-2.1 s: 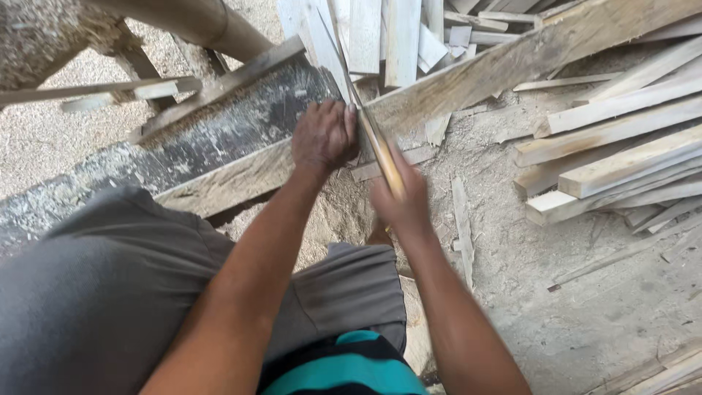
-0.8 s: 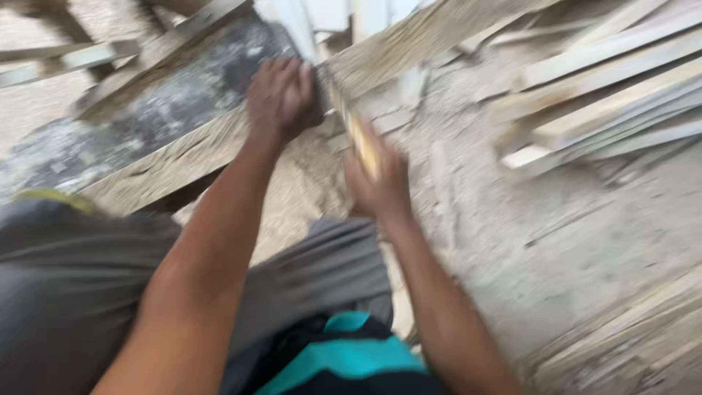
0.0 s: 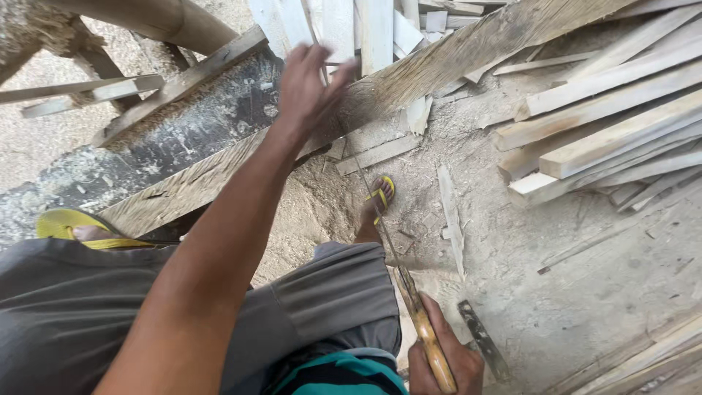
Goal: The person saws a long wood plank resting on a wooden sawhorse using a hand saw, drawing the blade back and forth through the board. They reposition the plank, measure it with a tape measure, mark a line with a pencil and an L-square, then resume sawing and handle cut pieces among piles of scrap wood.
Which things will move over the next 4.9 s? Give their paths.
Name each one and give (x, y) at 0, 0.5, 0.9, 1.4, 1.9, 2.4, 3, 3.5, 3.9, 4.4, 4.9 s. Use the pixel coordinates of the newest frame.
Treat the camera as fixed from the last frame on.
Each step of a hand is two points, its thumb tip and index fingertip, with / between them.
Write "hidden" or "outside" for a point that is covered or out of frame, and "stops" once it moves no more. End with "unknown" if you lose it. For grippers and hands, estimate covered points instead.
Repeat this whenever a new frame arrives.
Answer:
hand saw with wooden handle: (397, 263) (381, 216) (350, 150) (357, 159) (375, 206) (397, 247) (374, 212) (372, 203) (445, 240) (502, 155) (511, 118)
short thick wooden offcut: (483, 46) (511, 31) (486, 46) (500, 39) (504, 35) (500, 42) (510, 52) (501, 39) (448, 89) (460, 57) outside
left hand: (360, 67)/(337, 55) (420, 117)/(399, 68) (411, 112)/(399, 96) (412, 112)/(399, 95) (415, 114)/(401, 95) (413, 114)/(400, 100) (405, 125)/(397, 104) (402, 125)/(391, 106) (432, 146)/(407, 143) (507, 40)/(492, 57) (367, 71)/(379, 90)
right hand: (422, 323)/(424, 287) (392, 270)/(403, 233) (359, 176)/(357, 143) (369, 189)/(368, 152) (393, 246)/(398, 214) (419, 299)/(421, 260) (392, 270)/(397, 228) (389, 276)/(395, 237) (439, 287)/(452, 263) (472, 181)/(492, 161) (480, 168)/(495, 149)

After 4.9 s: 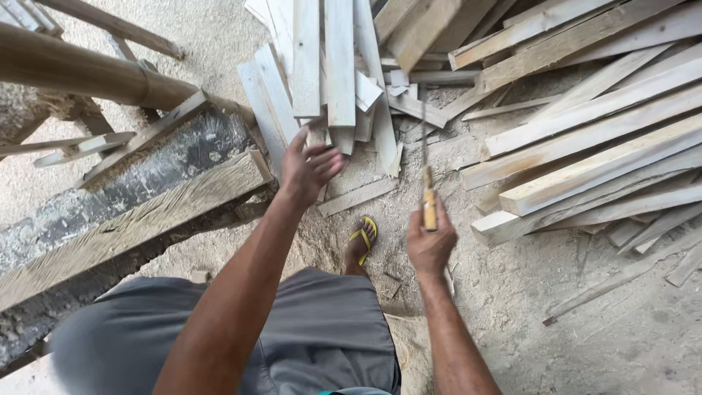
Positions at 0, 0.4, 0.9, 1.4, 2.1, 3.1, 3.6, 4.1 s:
hand saw with wooden handle: (426, 159) (306, 127) (158, 226) (79, 154) (82, 87) (86, 74) stops
long rough wooden plank: (132, 228) (132, 228) (132, 228) (132, 228) (132, 228) (6, 304) outside outside
left hand: (305, 125)/(327, 140) (305, 146)/(327, 160) (202, 240)/(215, 238) (105, 213)/(129, 193) (132, 215)/(147, 219) (69, 261)/(113, 259) outside/(47, 302) outside
right hand: (417, 206)/(433, 189) (328, 214)/(339, 180) (236, 296)/(206, 273) (164, 251)/(104, 236) (187, 201)/(153, 152) (247, 232)/(227, 210) (167, 273)/(148, 249) outside

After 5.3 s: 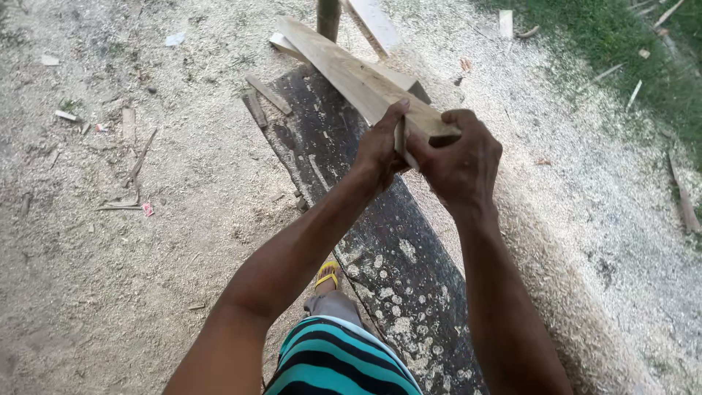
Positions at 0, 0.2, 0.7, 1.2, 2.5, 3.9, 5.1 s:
long rough wooden plank: (362, 82) (341, 59) (315, 43) (327, 45) hidden hidden hidden
left hand: (402, 103)/(412, 127) (389, 80)/(396, 101) (354, 83)/(360, 97) (356, 93)/(358, 103) outside outside outside
right hand: (408, 134)/(444, 118) (389, 111)/(425, 98) (369, 93)/(385, 85) (398, 135)/(391, 114) outside outside outside

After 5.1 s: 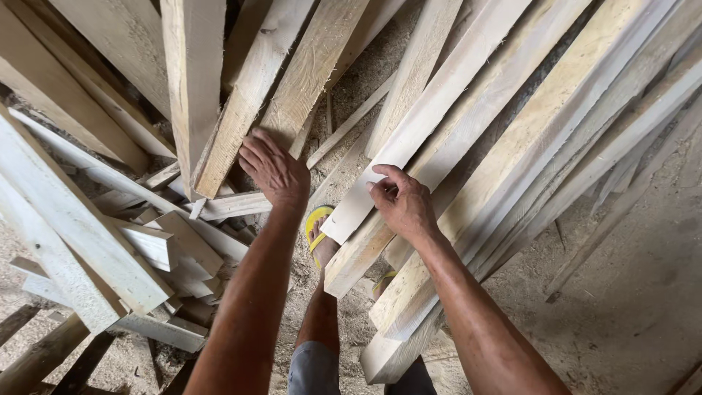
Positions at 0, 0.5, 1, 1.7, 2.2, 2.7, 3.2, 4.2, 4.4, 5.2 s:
long pale wooden beam: (315, 64) (316, 54) (337, 48) (586, 113) (602, 331) outside outside outside outside outside
left hand: (309, 152)/(242, 112) (288, 150)/(246, 109) (300, 165)/(275, 127) (408, 324)/(388, 283) (409, 379)/(409, 329) outside/(414, 340) outside outside outside outside
right hand: (356, 174)/(363, 155) (349, 179)/(355, 162) (356, 170)/(362, 156) (385, 241)/(445, 238) (443, 315)/(433, 257) (448, 327)/(455, 291) outside/(411, 391) outside outside outside

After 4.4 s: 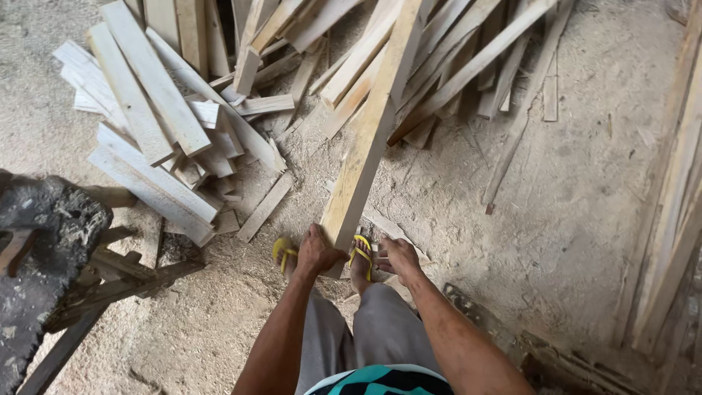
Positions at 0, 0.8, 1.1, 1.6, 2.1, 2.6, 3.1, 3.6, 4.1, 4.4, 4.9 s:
long pale wooden beam: (375, 121) (370, 166) (371, 188) (419, 222) (468, 189) (515, 62) (547, 34) (566, 31) (638, 99) (641, 126) (602, 85)
left hand: (350, 256)/(321, 230) (333, 307)/(334, 300) (350, 260)/(344, 262) (425, 235)/(407, 240) (488, 230)/(473, 238) (536, 269)/(527, 269) (539, 53)/(503, 82) outside/(538, 11) (613, 44)/(585, 57) (585, 68)/(567, 78) (492, 121)/(472, 123)
right hand: (377, 229)/(378, 238) (323, 268)/(356, 266) (318, 309)/(350, 303) (382, 385)/(421, 369) (480, 333)/(533, 325) (496, 128)/(537, 117) (562, 149)/(563, 142) (629, 154)/(619, 146) outside outside outside

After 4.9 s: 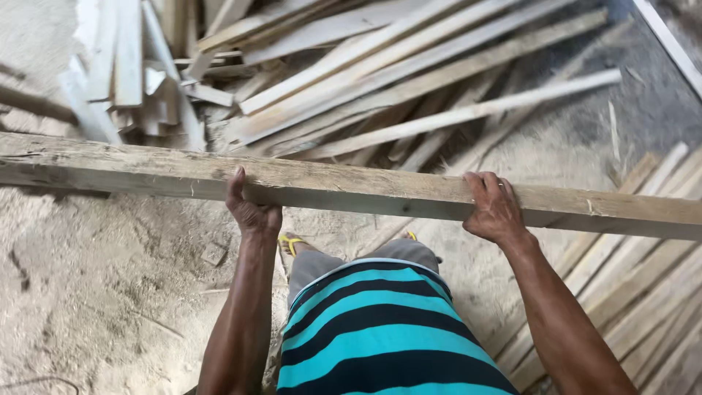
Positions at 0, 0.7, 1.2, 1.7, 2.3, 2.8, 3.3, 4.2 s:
long pale wooden beam: (356, 189) (82, 189) outside outside outside outside outside outside
left hand: (242, 175)/(247, 172) (26, 215)/(35, 211) outside outside outside outside outside outside
right hand: (472, 218)/(466, 177) (251, 144)/(222, 104) (129, 132)/(88, 96) outside outside outside outside outside

